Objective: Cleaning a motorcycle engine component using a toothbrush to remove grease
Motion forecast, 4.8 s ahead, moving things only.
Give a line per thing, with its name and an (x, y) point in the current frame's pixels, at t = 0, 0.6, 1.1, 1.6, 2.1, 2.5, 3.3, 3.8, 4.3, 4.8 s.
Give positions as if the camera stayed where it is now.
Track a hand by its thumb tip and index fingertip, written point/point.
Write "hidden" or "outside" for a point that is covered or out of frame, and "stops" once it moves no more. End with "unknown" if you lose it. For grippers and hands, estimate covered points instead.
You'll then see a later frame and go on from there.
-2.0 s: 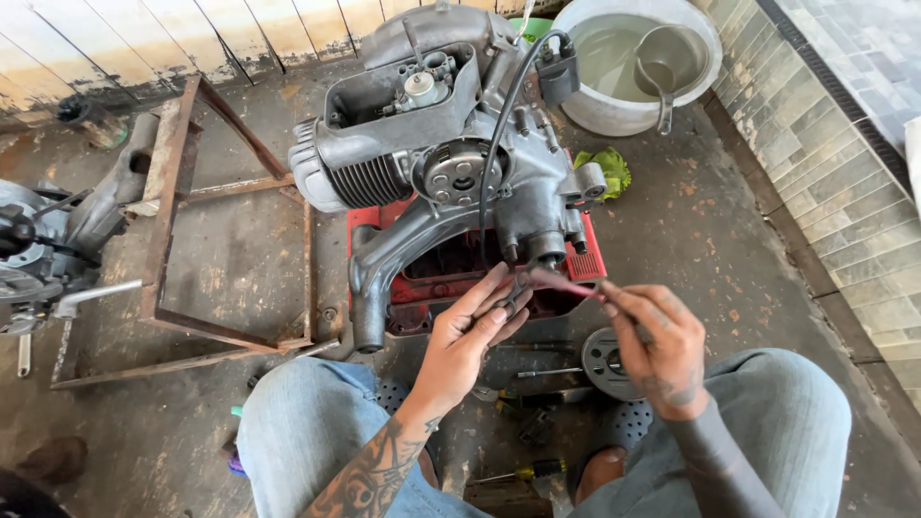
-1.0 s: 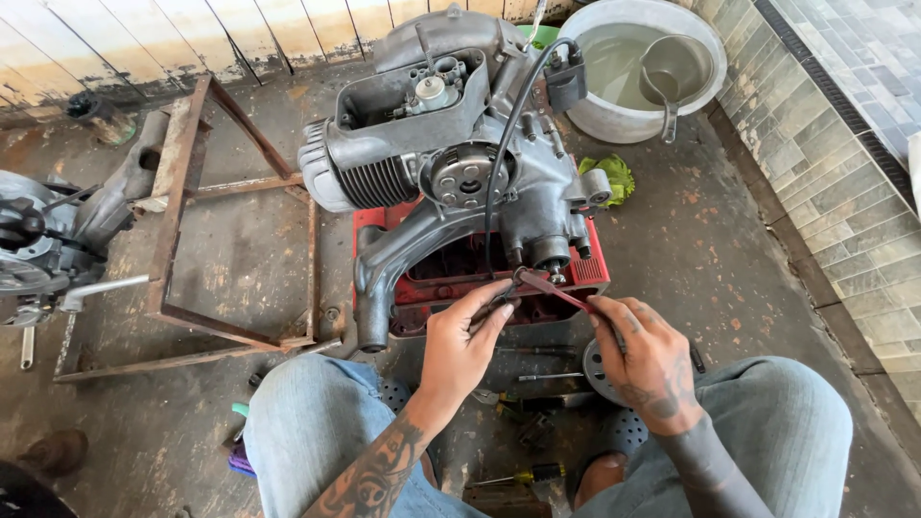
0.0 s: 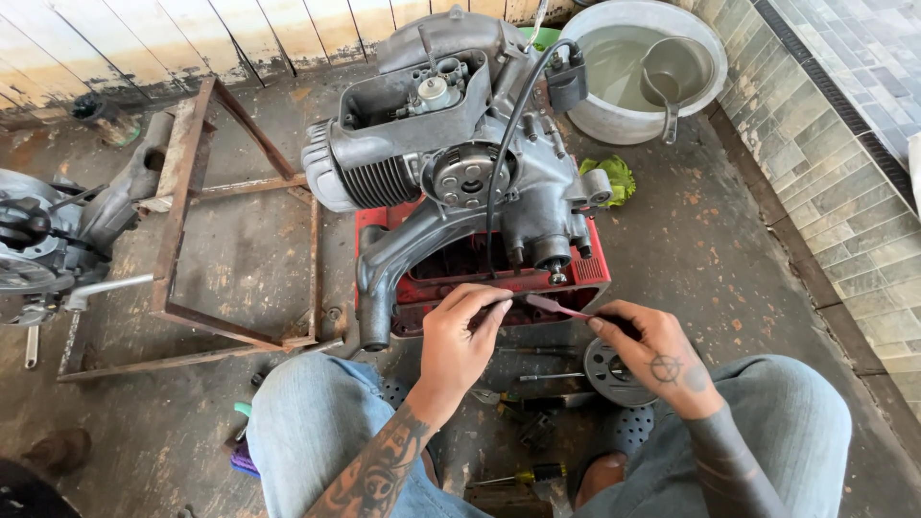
red toothbrush: (574, 314) (583, 296) (563, 312) (563, 307) (568, 306) (585, 291) (575, 299) (564, 307) (563, 310) (599, 286)
double-ring metal link: (518, 296) (514, 293) (516, 295) (529, 281) (532, 282) (528, 285) (528, 285) (533, 281) (532, 282) (538, 288)
left hand: (503, 299)/(512, 293) (511, 304)/(511, 284) (508, 303)/(511, 280) (510, 307)/(513, 273) (518, 311)/(515, 277) (513, 306)/(515, 275) (514, 305)/(516, 274) (515, 308)/(515, 277) (521, 312)/(515, 276) (515, 305)/(513, 279)
right hand: (596, 322)/(594, 318) (602, 313)/(600, 297) (580, 323)/(581, 313) (578, 322)/(579, 312) (581, 323)/(581, 314) (603, 304)/(601, 297) (594, 315)/(595, 304) (582, 323)/(583, 314) (585, 323)/(582, 315) (617, 304)/(621, 294)

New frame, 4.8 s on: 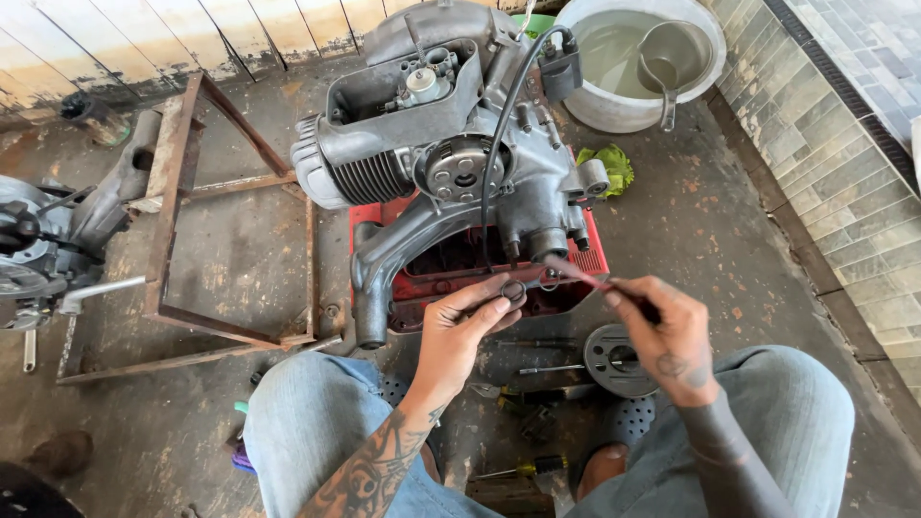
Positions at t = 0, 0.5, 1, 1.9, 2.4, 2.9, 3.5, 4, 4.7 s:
red toothbrush: (593, 282) (608, 268) (548, 302) (672, 258) (668, 265) (662, 257) (636, 260) (629, 269) (540, 317)
double-ring metal link: (531, 285) (541, 299) (534, 310) (448, 289) (512, 267) stops
small dark metal ring part: hidden hidden hidden hidden hidden hidden (437, 284) (441, 277) (503, 295)
left hand: (508, 303)/(505, 276) (515, 312)/(519, 289) (527, 320)/(538, 298) (458, 293)/(456, 284) (501, 269)/(492, 264) (471, 269)/(472, 258) (438, 285)/(432, 282) (454, 284)/(449, 280) (511, 318)/(520, 294)
right hand: (611, 300)/(614, 290) (616, 292)/(599, 283) (547, 327)/(544, 324) (661, 281)/(656, 276) (664, 291)/(655, 284) (659, 285)/(653, 281) (636, 286)/(632, 282) (621, 292)/(623, 285) (558, 345)/(547, 315)

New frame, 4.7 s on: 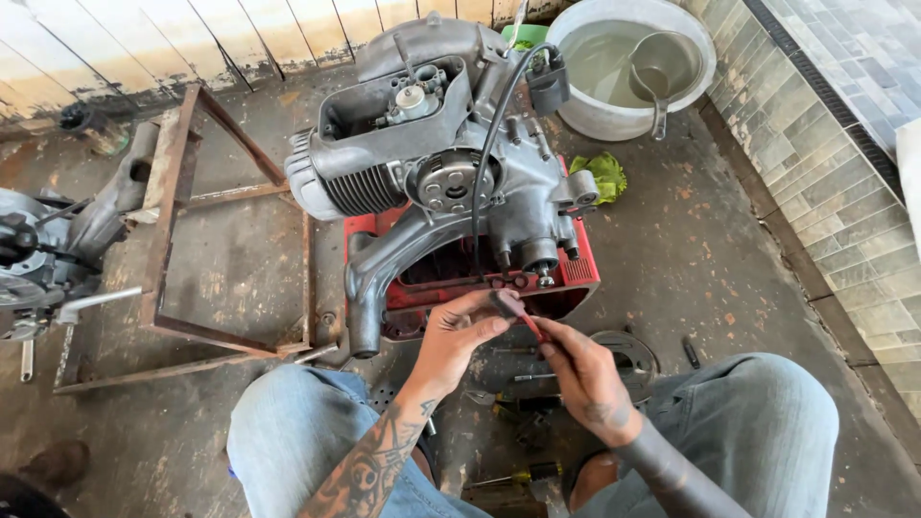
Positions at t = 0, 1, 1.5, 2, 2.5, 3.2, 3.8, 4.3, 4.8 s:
small dark metal ring part: (494, 304) (487, 300) (492, 298) (479, 289) (484, 293) (494, 306) (481, 291) (494, 300) (502, 305)
left hand: (502, 326)/(510, 303) (490, 317)/(490, 288) (498, 324)/(498, 292) (478, 304)/(470, 276) (486, 309)/(479, 281) (489, 329)/(493, 295) (475, 310)/(472, 274) (489, 320)/(493, 288) (495, 325)/(498, 290)
right hand: (548, 353)/(537, 323) (539, 353)/(526, 331) (544, 345)/(533, 319) (542, 335)/(533, 313) (536, 335)/(527, 315) (539, 355)/(522, 350) (550, 343)/(538, 316) (542, 350)/(532, 326) (557, 333)/(548, 305)

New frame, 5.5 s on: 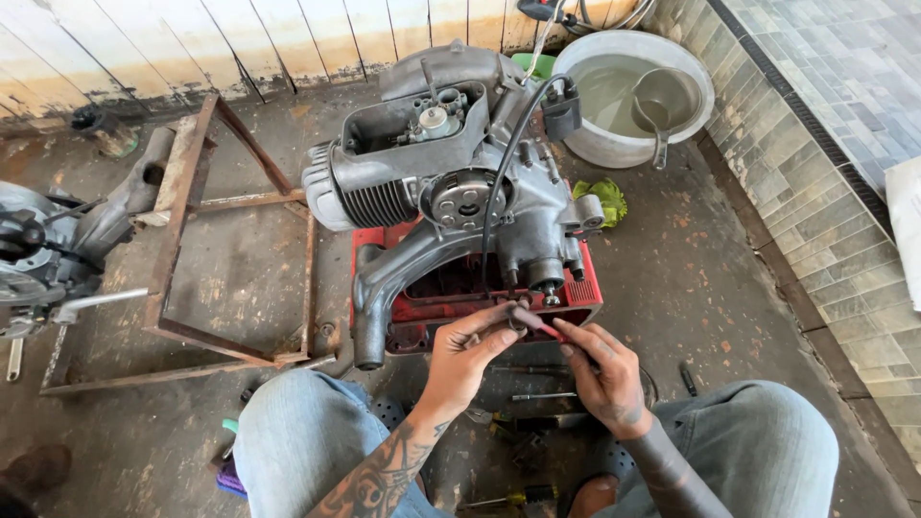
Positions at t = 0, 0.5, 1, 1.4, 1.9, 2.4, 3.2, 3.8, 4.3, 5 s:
red toothbrush: (550, 332) (548, 338) (548, 333) (552, 331) (553, 325) (538, 341) (551, 337) (542, 338) (539, 338) (531, 350)
left hand: (509, 338)/(516, 304) (506, 336)/(513, 304) (506, 335)/(522, 310) (508, 343)/(511, 309) (504, 334)/(512, 315) (502, 341)/(503, 318) (488, 319)/(489, 313) (517, 341)/(519, 315) (506, 336)/(498, 296) (506, 343)/(499, 307)
right hand: (569, 351)/(558, 324) (565, 355)/(554, 328) (566, 352)/(556, 326) (565, 351)/(556, 326) (573, 345)/(564, 317) (555, 365)/(539, 349) (572, 357)/(558, 331) (557, 356)/(546, 331) (562, 362)/(546, 338) (547, 371)/(529, 356)

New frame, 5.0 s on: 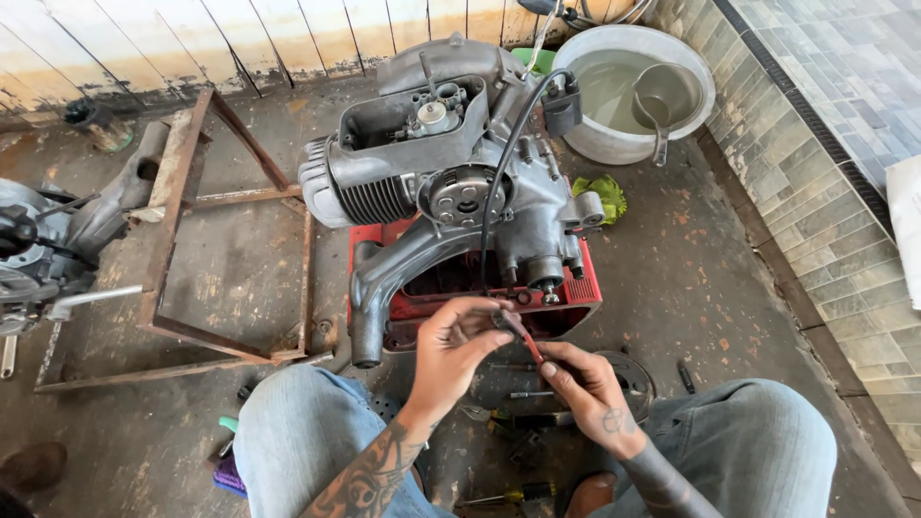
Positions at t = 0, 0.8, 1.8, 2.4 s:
red toothbrush: (531, 348) (539, 334) (531, 337) (552, 343)
right hand: (547, 370)/(529, 354) (553, 360)/(544, 336) (546, 361)/(530, 344) (571, 364)/(552, 342)

